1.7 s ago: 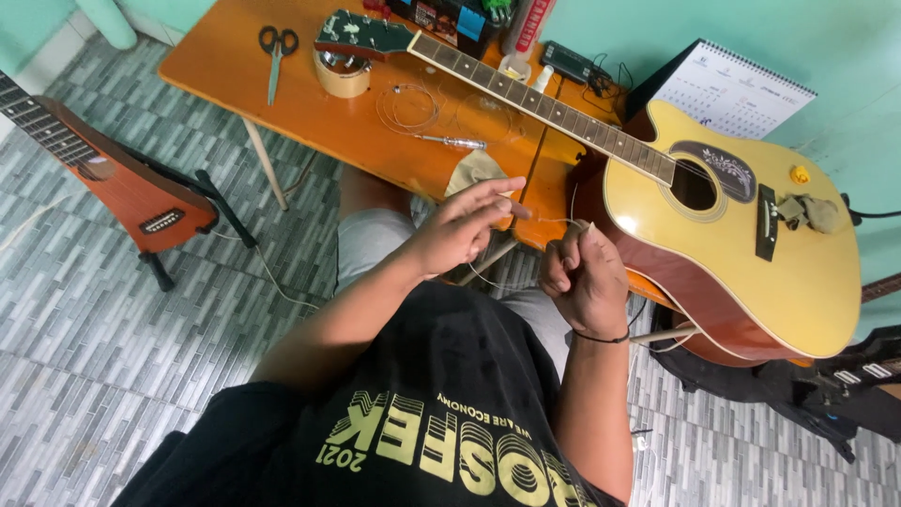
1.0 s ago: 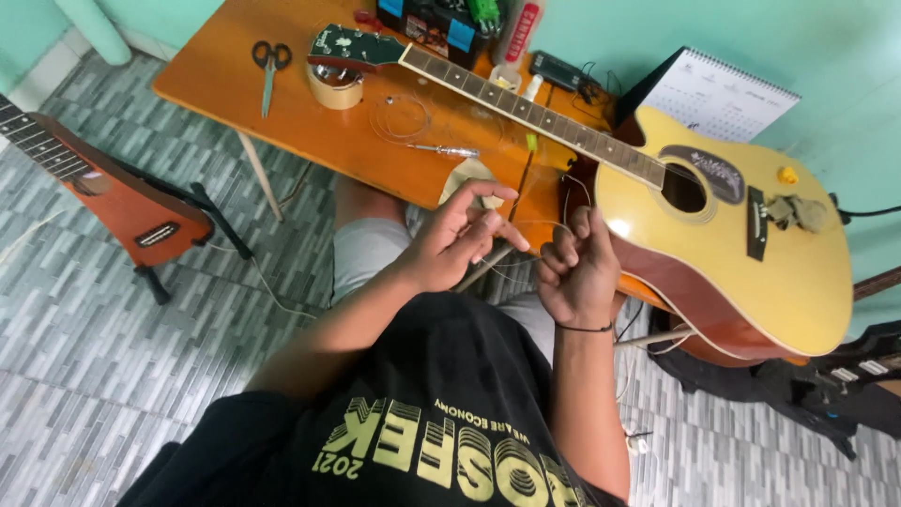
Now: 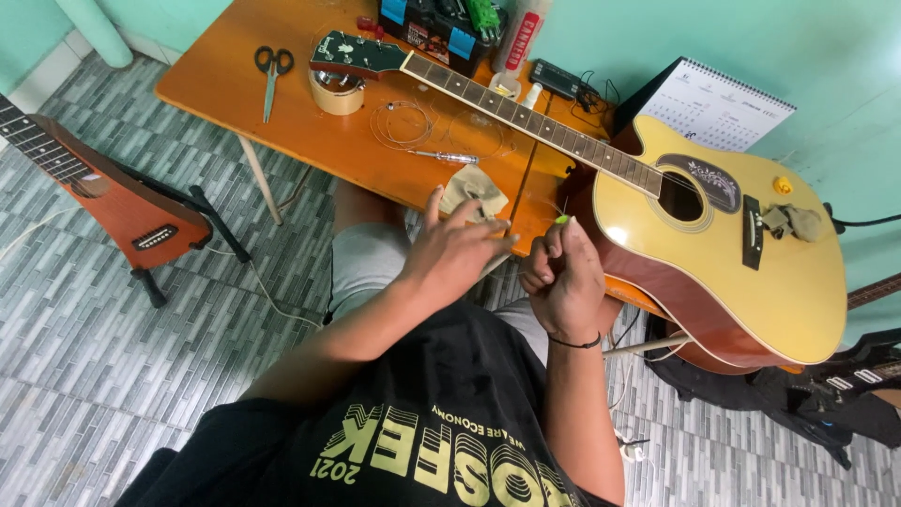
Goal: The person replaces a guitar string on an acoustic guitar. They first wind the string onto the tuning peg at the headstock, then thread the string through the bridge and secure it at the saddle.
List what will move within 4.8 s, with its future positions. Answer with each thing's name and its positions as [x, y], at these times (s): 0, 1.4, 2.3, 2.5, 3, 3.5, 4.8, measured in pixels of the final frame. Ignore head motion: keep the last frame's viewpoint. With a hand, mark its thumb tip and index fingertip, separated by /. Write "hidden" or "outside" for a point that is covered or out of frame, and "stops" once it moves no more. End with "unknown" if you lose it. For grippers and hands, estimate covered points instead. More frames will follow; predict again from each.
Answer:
thin guitar string with green tag: [560, 218] [529, 217] [512, 180] [522, 217] [548, 209] [564, 200] [549, 230]
left hand: [492, 248]/[506, 250] [513, 271]/[515, 257] [442, 161]/[453, 189] [487, 207]/[478, 222] [446, 186]/[439, 206] [450, 199]/[438, 212] [517, 247]/[503, 216]
right hand: [576, 224]/[558, 250] [576, 226]/[560, 254] [509, 251]/[542, 223] [540, 245]/[570, 220] [589, 271]/[616, 245] [674, 273]/[697, 240] [592, 238]/[623, 231]

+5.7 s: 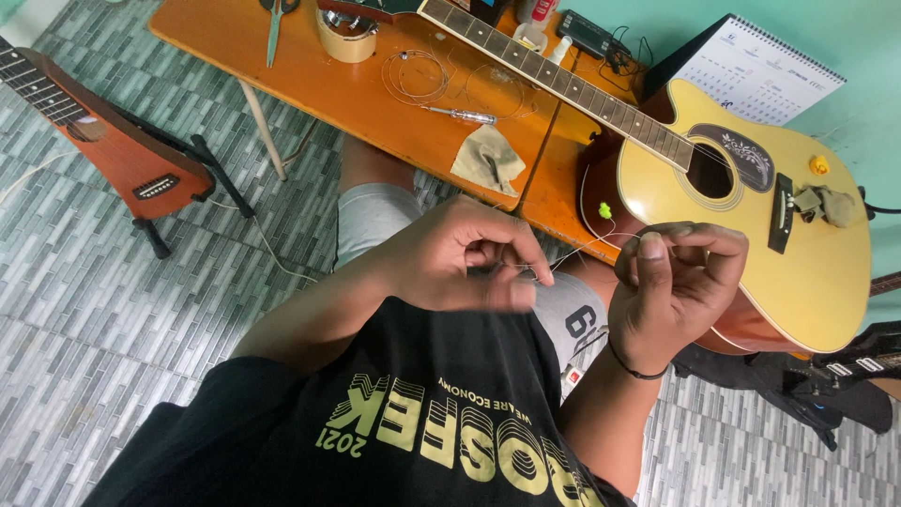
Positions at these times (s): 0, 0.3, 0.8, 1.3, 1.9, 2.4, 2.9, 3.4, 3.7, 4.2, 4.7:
thin guitar string with green tag: [580, 248] [577, 233] [553, 247] [549, 232] [550, 237] [552, 237] [538, 238] [548, 222] [562, 214] [575, 224] [588, 217]
left hand: [531, 298]/[547, 286] [546, 256]/[532, 270] [527, 246]/[546, 281] [525, 222]/[550, 199] [527, 245]/[527, 247] [524, 256]/[539, 259] [523, 267]/[534, 276] [518, 194]/[531, 222] [521, 202]/[516, 165] [545, 230]/[543, 239] [548, 238]/[545, 252]
right hand: [656, 237]/[679, 248] [636, 227]/[657, 229] [567, 244]/[562, 234] [569, 238]/[569, 253] [577, 226]/[573, 243] [573, 227]/[570, 246] [554, 237]/[556, 257] [569, 237]/[573, 223] [607, 221]/[616, 201] [603, 221]/[622, 221] [628, 212]/[642, 221]

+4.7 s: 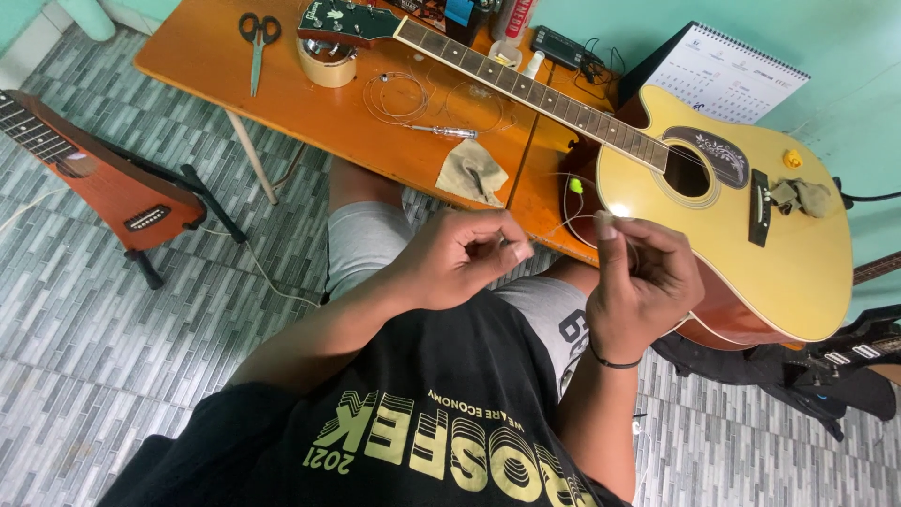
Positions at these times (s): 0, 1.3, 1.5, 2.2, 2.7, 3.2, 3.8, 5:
thin guitar string with green tag: [563, 224] [546, 256] [555, 262] [545, 272] [536, 272] [544, 260] [563, 212] [539, 255]
left hand: [525, 246]/[524, 260] [521, 255]/[536, 238] [521, 260]/[542, 253] [526, 283]/[563, 262] [532, 269]/[548, 258] [533, 274]/[537, 293] [526, 234]/[558, 233] [543, 221]/[534, 117]
right hand: [602, 216]/[617, 224] [570, 257]/[584, 262] [572, 257]/[587, 266] [546, 270]/[562, 278] [544, 266]/[555, 279] [559, 232]/[564, 239] [571, 213]/[570, 215] [622, 283]/[559, 278]

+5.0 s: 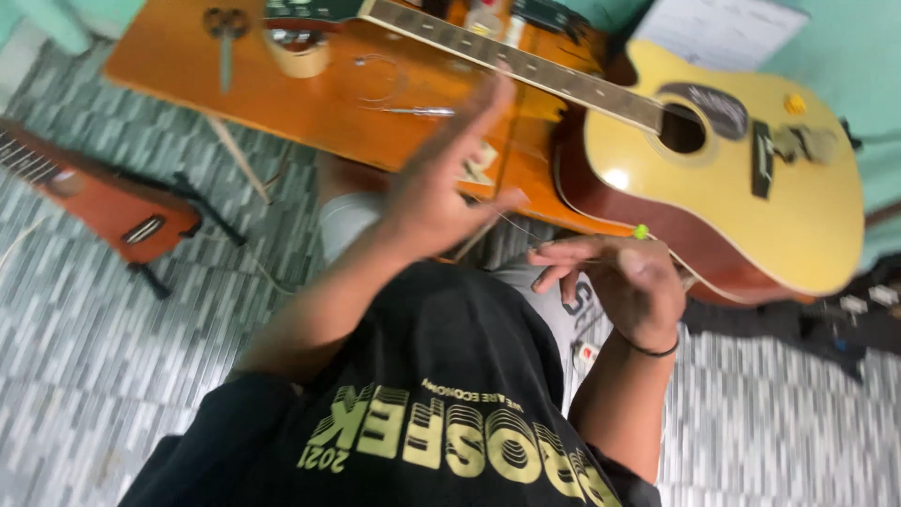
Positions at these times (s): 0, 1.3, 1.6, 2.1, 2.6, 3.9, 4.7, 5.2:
thin guitar string with green tag: [528, 232] [762, 86] [754, 53] [768, 100] [832, 66] [783, 126] [773, 129] [773, 129]
left hand: [529, 196]/[507, 87] outside outside outside [842, 48]/[814, 52] [775, 100]/[753, 109] [764, 111]/[751, 119] [757, 117]/[742, 124]
right hand: [616, 254]/[551, 254] [810, 156]/[814, 155] [806, 156]/[811, 149] [863, 120]/[873, 124] [826, 86]/[828, 81] [794, 144]/[792, 135] [785, 146]/[790, 142] [783, 147]/[782, 142]

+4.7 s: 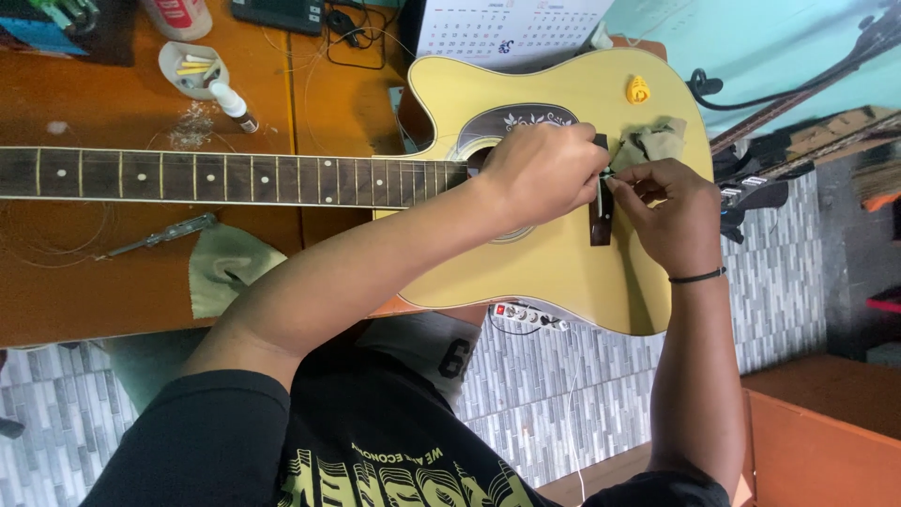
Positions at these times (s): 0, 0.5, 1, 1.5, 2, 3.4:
left hand: [585, 172]/[575, 177] [581, 172]/[568, 176] [584, 176]/[572, 181] [595, 177]/[577, 181] [606, 176]/[593, 172] [583, 169]/[579, 179]

